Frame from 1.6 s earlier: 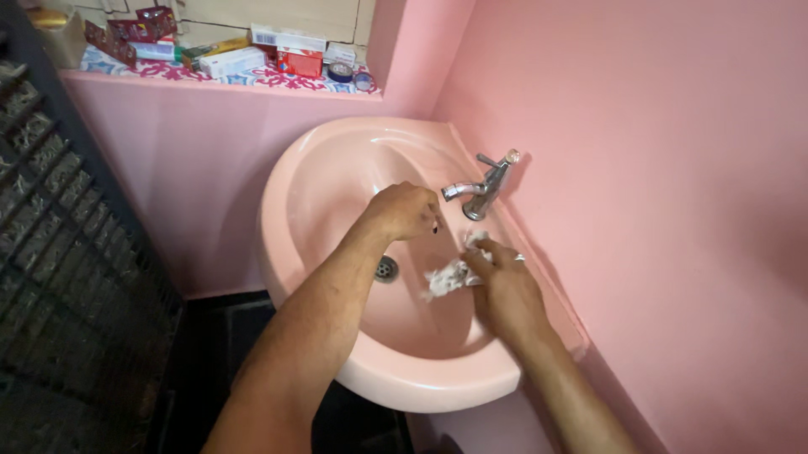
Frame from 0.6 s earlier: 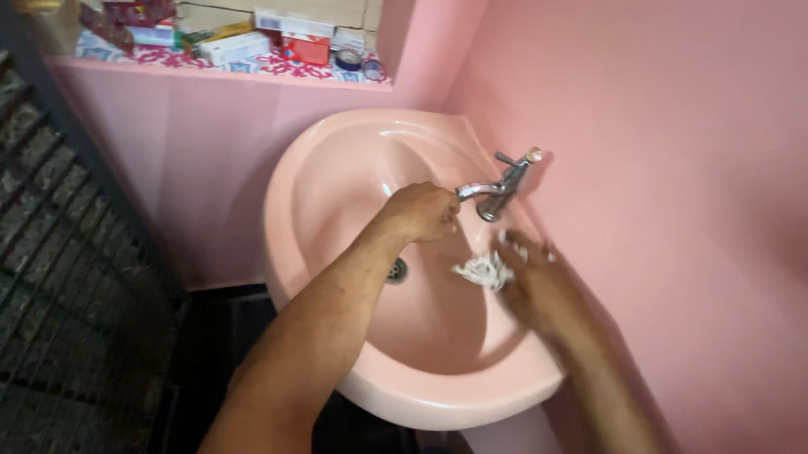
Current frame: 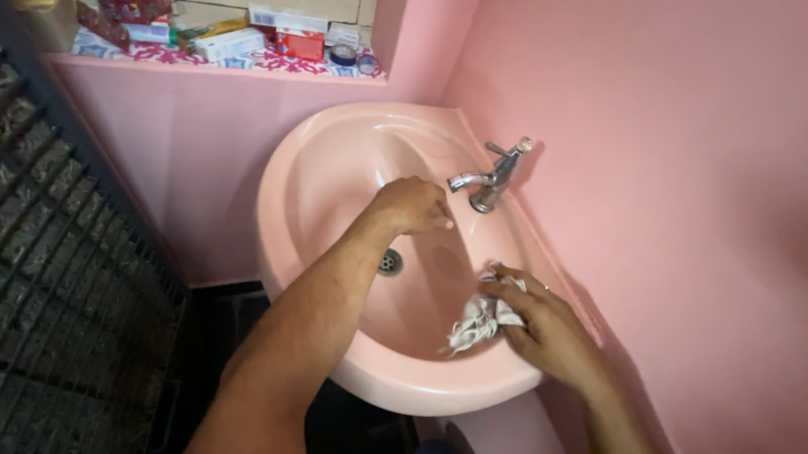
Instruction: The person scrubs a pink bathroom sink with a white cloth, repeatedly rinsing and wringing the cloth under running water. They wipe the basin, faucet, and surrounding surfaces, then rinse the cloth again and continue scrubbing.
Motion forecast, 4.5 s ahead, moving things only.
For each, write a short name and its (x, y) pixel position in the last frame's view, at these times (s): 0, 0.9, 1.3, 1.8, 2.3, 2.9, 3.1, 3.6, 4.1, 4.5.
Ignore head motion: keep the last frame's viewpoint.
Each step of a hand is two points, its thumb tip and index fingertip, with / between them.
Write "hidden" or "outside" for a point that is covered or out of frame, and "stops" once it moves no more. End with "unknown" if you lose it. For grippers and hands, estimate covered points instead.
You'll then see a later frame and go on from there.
white cloth: (484, 317) (516, 151) (451, 203) (447, 179) (436, 150) (429, 139) (448, 162) (438, 143) (332, 131) (306, 233)
left hand: (445, 226)/(440, 213) (452, 197)/(451, 169) (447, 231)/(439, 204) (447, 192)/(457, 160) (443, 162)/(433, 135) (423, 153)/(428, 133) (453, 173)/(456, 162) (442, 160)/(460, 132) (323, 140)/(337, 118) (298, 244)/(315, 230)
right hand: (510, 327)/(484, 283) (529, 173)/(541, 155) (449, 204)/(455, 198) (509, 161)/(516, 165) (504, 155)/(508, 160) (500, 162)/(501, 168) (502, 160)/(503, 167) (496, 160)/(497, 166) stops

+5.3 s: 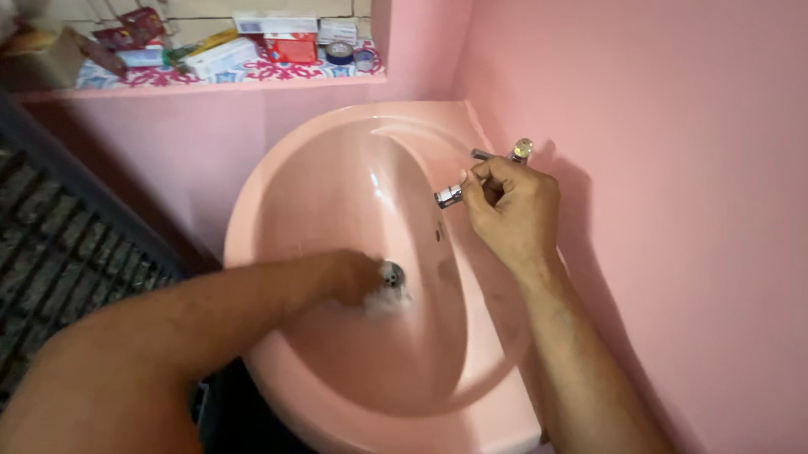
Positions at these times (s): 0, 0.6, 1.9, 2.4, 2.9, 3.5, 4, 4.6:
white cloth: (386, 299) (430, 340) (402, 305) hidden hidden (412, 323) (410, 295) (476, 210)
left hand: (368, 298)/(386, 272) (426, 340)/(433, 324) (381, 205)/(391, 199) (394, 206)/(392, 181) (384, 202)/(384, 191) (383, 200)/(388, 189) (394, 203)/(398, 200) (454, 252)/(451, 232)
right hand: (468, 175)/(473, 182) (454, 179)/(459, 179) (440, 309)/(410, 299) (386, 246)/(380, 225) (366, 233)/(363, 218) (419, 329)/(421, 316) (442, 295)/(424, 273) (475, 218)/(494, 201)

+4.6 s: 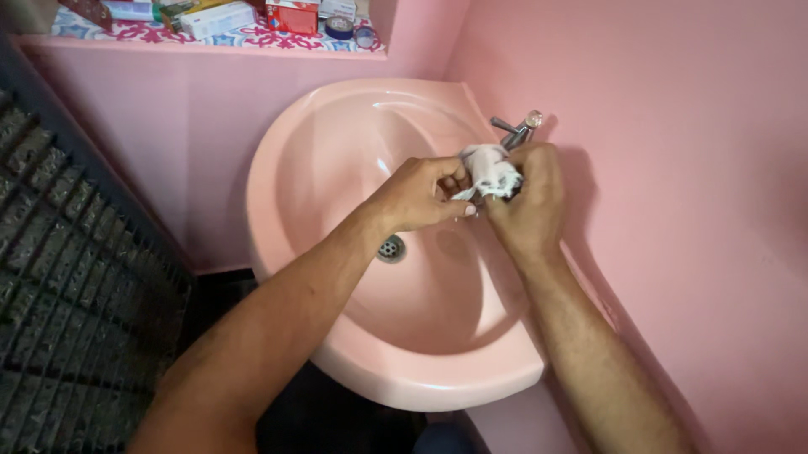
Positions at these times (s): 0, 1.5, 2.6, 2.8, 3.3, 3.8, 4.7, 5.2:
white cloth: (490, 173) (464, 203) (493, 156) (482, 170) (565, 141) (492, 189) (432, 146) (551, 122)
left hand: (467, 212)/(463, 195) (451, 164)/(459, 165) (478, 189)/(477, 170) (473, 199)/(460, 153) (456, 196)/(448, 154) (435, 195)/(441, 158) (409, 174)/(418, 139) (415, 183)/(420, 159)
right hand: (489, 181)/(510, 163) (477, 181)/(504, 178) (505, 158)/(529, 155) (490, 174)/(508, 160) (558, 150)/(585, 131) (478, 194)/(492, 184) (432, 190)/(417, 154) (525, 169)/(538, 117)

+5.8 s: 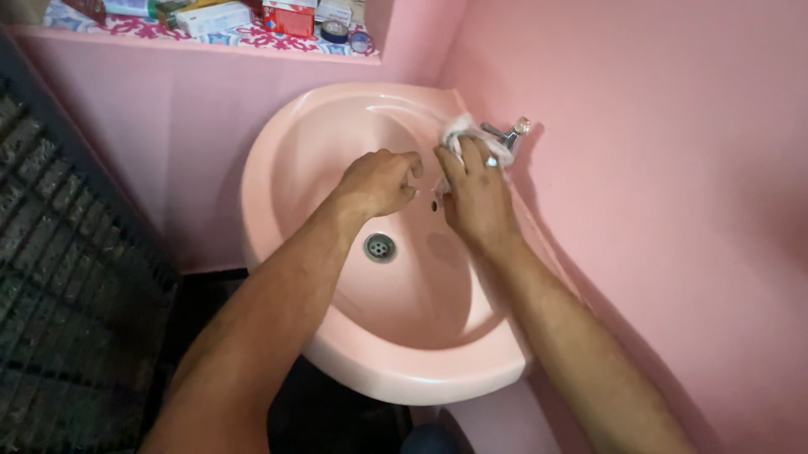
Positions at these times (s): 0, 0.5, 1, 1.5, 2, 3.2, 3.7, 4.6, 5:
white cloth: (467, 139) (559, 125) (467, 201) (429, 204) (473, 222) (495, 274) (493, 259) (489, 204) (430, 187)
left hand: (408, 193)/(413, 176) (397, 194)/(404, 181) (404, 196)/(410, 183) (401, 196)/(408, 185) (404, 200)/(408, 185) (406, 205)/(413, 188) (472, 332)/(480, 311) (494, 254)/(487, 205) (438, 207)/(421, 200)
right hand: (447, 185)/(438, 147) (525, 168)/(552, 117) (465, 213)/(471, 198) (446, 240)/(434, 221) (486, 274)/(477, 241) (496, 310)/(486, 269) (508, 281)/(500, 250) (546, 264)/(572, 217) (548, 260)/(571, 217)

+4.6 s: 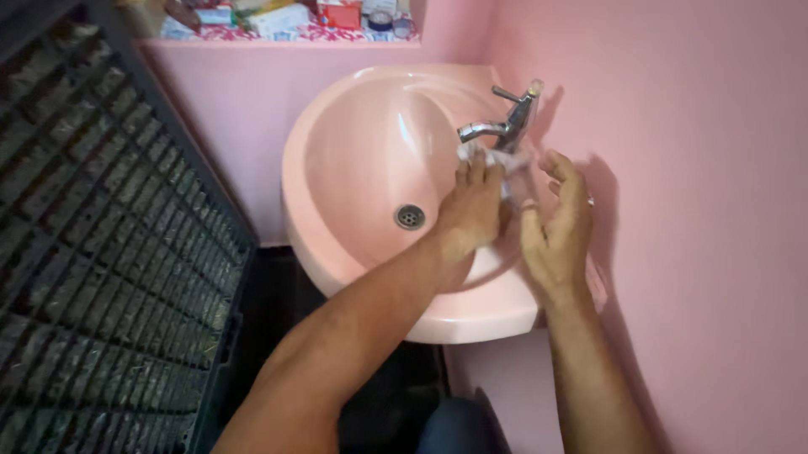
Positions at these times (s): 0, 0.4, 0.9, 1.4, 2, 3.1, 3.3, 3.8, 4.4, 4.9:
white cloth: (496, 161) (449, 155) (435, 240) (407, 177) (331, 193) (329, 152) (335, 224) (449, 307) (441, 302) (372, 295)
left hand: (502, 210)/(495, 163) (456, 172)/(443, 169) (432, 264)/(420, 258) (424, 226)/(416, 221) (335, 214)/(323, 199) (323, 182)/(317, 169) (344, 224)/(333, 209) (444, 326)/(444, 289) (452, 340)/(435, 257) (385, 224)/(385, 196)
right hand: (536, 206)/(556, 157) (540, 204)/(558, 159) (536, 203)/(548, 165) (532, 199)/(538, 168) (527, 197)/(525, 183) (522, 198)/(521, 187) (522, 195)/(520, 186) (531, 195)/(531, 177) (466, 224)/(464, 220) (371, 293)/(376, 273)

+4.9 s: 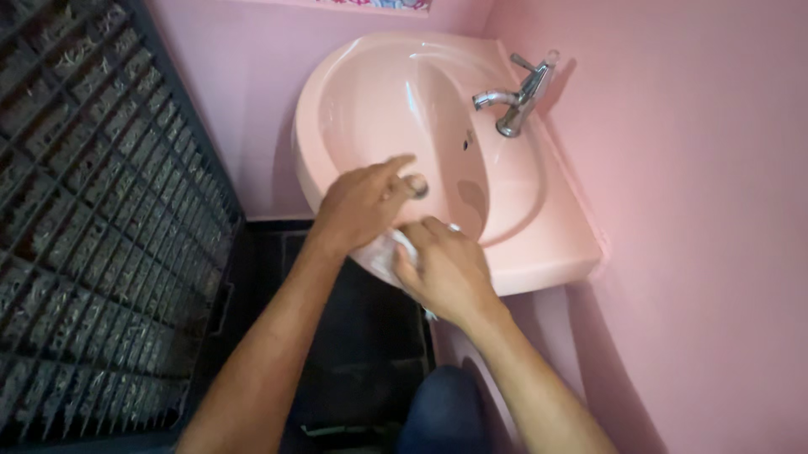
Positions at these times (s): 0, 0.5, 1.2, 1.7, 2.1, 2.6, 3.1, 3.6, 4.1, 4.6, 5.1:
white cloth: (398, 251) (510, 194) (504, 170) (507, 186) (512, 161) (503, 241) (544, 211) (521, 260) (368, 207) (467, 272) (365, 208)
left hand: (414, 181)/(412, 156) (436, 215)/(441, 200) (441, 235)/(438, 209) (443, 236)/(432, 221) (441, 235)/(430, 220) (444, 231)/(430, 226) (459, 222)/(465, 186) (564, 282)/(563, 246) (366, 189)/(363, 180) (473, 260)/(446, 262) (363, 200)/(357, 198)
right hand: (398, 248)/(402, 230) (509, 161)/(512, 147) (502, 172)/(512, 132) (507, 210)/(511, 172) (509, 183)/(514, 154) (499, 263)/(504, 228) (542, 235)/(544, 208) (618, 187)/(607, 168) (578, 166)/(558, 166) (501, 182)/(515, 159) (499, 182)/(516, 160)

